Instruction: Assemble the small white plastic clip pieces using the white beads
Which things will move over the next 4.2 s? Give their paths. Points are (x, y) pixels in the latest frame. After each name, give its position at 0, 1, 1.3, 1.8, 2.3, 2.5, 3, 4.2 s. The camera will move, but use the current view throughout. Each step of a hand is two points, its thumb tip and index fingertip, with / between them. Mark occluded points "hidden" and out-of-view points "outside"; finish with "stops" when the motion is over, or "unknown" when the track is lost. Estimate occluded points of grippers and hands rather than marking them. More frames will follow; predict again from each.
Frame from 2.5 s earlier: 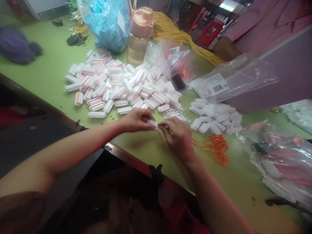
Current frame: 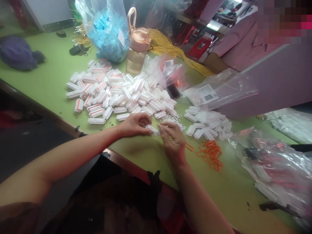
right hand: (161, 128)/(157, 125) (165, 127)/(164, 130) (159, 128)/(160, 131) (154, 128)/(153, 129) (168, 126)/(163, 123) (172, 131)/(170, 133) (165, 131)/(165, 134) (156, 132)/(152, 128)

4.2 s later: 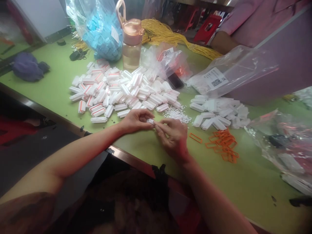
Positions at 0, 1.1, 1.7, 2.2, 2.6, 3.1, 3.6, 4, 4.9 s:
right hand: (158, 126)/(154, 122) (166, 124)/(166, 127) (162, 125)/(159, 125) (182, 127)/(180, 130) (182, 132)/(182, 135) (171, 128)/(170, 130) (162, 126)/(161, 126) (163, 127)/(160, 125) (167, 124)/(162, 119)

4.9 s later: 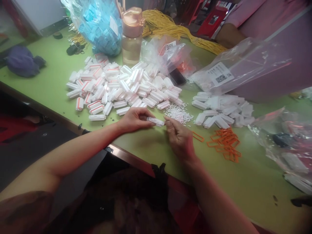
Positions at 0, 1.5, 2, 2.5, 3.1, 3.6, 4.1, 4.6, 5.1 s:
white plastic clip piece: (200, 119) (200, 119) (200, 119) (200, 119) (200, 119) (200, 119) (200, 119) (189, 117) (181, 114)
left hand: (156, 126)/(154, 120) (164, 123)/(162, 120) (158, 122)/(158, 120) (160, 124)/(161, 119) (158, 124)/(161, 121) (143, 97)/(143, 102) (122, 63)/(117, 65) (190, 129)/(193, 111) (178, 120)/(182, 105)
right hand: (168, 123)/(162, 117) (163, 123)/(159, 123) (159, 124)/(156, 122) (160, 124)/(158, 123) (159, 124)/(158, 124) (179, 117)/(173, 112) (196, 122)/(199, 110) (203, 114)/(182, 121) (186, 120)/(181, 113)

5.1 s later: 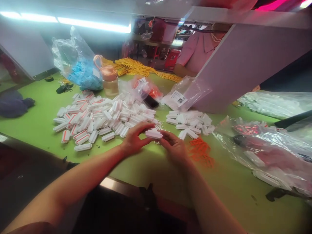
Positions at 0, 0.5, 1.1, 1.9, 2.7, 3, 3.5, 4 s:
white plastic clip piece: (154, 134) (154, 134) (154, 137) (155, 142) (153, 138) (153, 138) (155, 143) (154, 143)
left hand: (154, 139)/(154, 126) (154, 140)/(156, 131) (155, 141)/(154, 135) (156, 146)/(156, 140) (155, 142)/(154, 138) (156, 143)/(154, 138) (157, 148)/(155, 142) (158, 150)/(156, 143)
right hand: (159, 139)/(157, 132) (161, 139)/(157, 134) (168, 148)/(167, 153) (163, 142)/(163, 143) (165, 144)/(164, 146) (164, 145)/(164, 147) (164, 142)/(164, 145) (161, 143)/(161, 145)

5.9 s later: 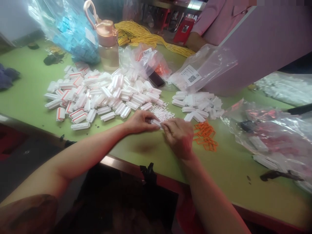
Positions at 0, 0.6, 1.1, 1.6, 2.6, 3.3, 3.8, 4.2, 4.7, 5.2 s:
white plastic clip piece: (156, 123) (156, 112) (156, 114) (156, 116) (156, 123) (156, 117) (158, 124) (157, 124) (157, 119) (157, 119)
left hand: (161, 129)/(159, 123) (159, 117)/(156, 111) (159, 120)/(156, 114) (158, 121)/(156, 116) (161, 129)/(160, 123) (159, 123)/(157, 117) (162, 131)/(161, 124) (161, 130)/(161, 125) (160, 125)/(159, 119) (160, 125)/(159, 118)
right hand: (164, 124)/(161, 125) (161, 124)/(160, 125) (164, 128)/(163, 131) (163, 127)/(162, 129) (163, 124)/(162, 125) (163, 127)/(163, 130) (167, 123)/(167, 126) (163, 123)/(162, 126) (174, 120)/(170, 121) (169, 124)/(168, 125)

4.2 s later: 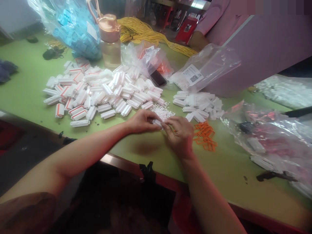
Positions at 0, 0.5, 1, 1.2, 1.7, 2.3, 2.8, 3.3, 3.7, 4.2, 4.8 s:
left hand: (162, 129)/(161, 124) (160, 123)/(159, 117) (160, 123)/(159, 117) (160, 125)/(159, 119) (162, 131)/(158, 123) (160, 127)/(157, 121) (161, 129)/(157, 122) (162, 130)/(157, 124) (161, 130)/(157, 123) (160, 126)/(157, 120) (160, 125)/(156, 119)
right hand: (164, 122)/(162, 125) (175, 119)/(170, 120) (169, 123)/(168, 124) (171, 121)/(171, 123) (163, 123)/(163, 124) (164, 125)/(160, 122) (163, 124)/(160, 124) (163, 125)/(158, 125) (162, 125)/(157, 124) (163, 127)/(158, 121) (170, 123)/(163, 119)

